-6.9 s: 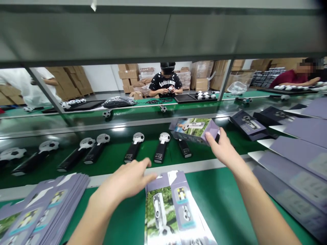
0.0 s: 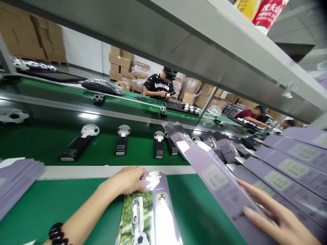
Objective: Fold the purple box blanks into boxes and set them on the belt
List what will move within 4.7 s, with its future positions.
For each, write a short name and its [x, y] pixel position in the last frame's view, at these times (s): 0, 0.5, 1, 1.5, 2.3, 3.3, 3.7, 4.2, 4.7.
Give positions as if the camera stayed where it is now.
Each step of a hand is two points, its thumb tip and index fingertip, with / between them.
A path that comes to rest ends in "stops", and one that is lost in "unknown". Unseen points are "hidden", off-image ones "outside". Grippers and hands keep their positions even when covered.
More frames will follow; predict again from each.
purple printed box: [220, 184] [155, 145] stops
purple printed box: hidden [245, 207] hidden hidden [139, 142] stops
purple printed box: [149, 212] [149, 212] [149, 212] [149, 212] [152, 214] [164, 141] [149, 146] [149, 150] [147, 151]
left hand: [147, 190]/[141, 182] [146, 191]/[142, 182] [147, 191]/[142, 182] [148, 191]/[143, 183] [154, 186]/[148, 181] [164, 163]/[161, 131] [142, 167]/[152, 148] [139, 168]/[153, 145] [141, 166]/[159, 135]
right hand: [235, 196]/[228, 176] [170, 142]/[173, 138] unknown

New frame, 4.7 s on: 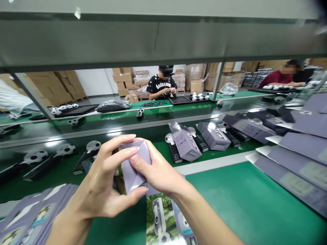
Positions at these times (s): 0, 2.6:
purple printed box: [133, 167] [184, 137]
purple printed box: [168, 218] [125, 169]
left hand: [139, 180]/[138, 148] [133, 181]/[134, 170]
right hand: [124, 154]/[128, 142] [147, 136]/[119, 139]

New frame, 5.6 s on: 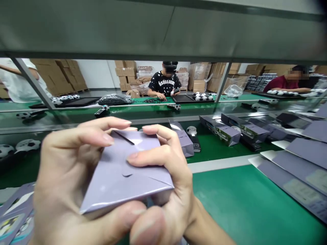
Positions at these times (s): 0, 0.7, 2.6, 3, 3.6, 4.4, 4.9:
purple printed box: [130, 170] [178, 135] hidden [234, 143] stops
purple printed box: [161, 231] [161, 231] [146, 163] [133, 173] [160, 146] [188, 137] [197, 134]

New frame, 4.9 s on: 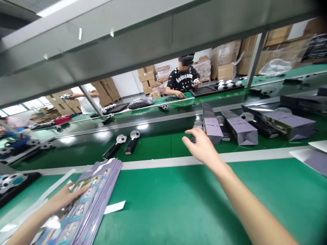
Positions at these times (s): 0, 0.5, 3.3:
stack of purple box blanks: [117, 214] [165, 203] [171, 184]
purple printed box: hidden [163, 200] [188, 114]
right hand: [184, 138]/[184, 133] [163, 174]/[169, 173] [193, 127]/[205, 93]

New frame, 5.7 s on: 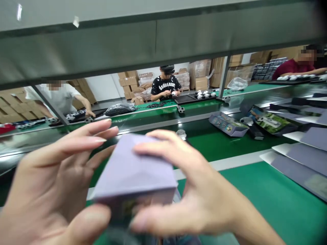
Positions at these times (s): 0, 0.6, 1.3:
purple printed box: [137, 174] [187, 138] [187, 138]
left hand: [102, 200]/[101, 146] [151, 181]/[146, 170] [152, 172]/[146, 154]
right hand: [135, 210]/[136, 142] [172, 172]/[180, 172] [167, 165]/[171, 171]

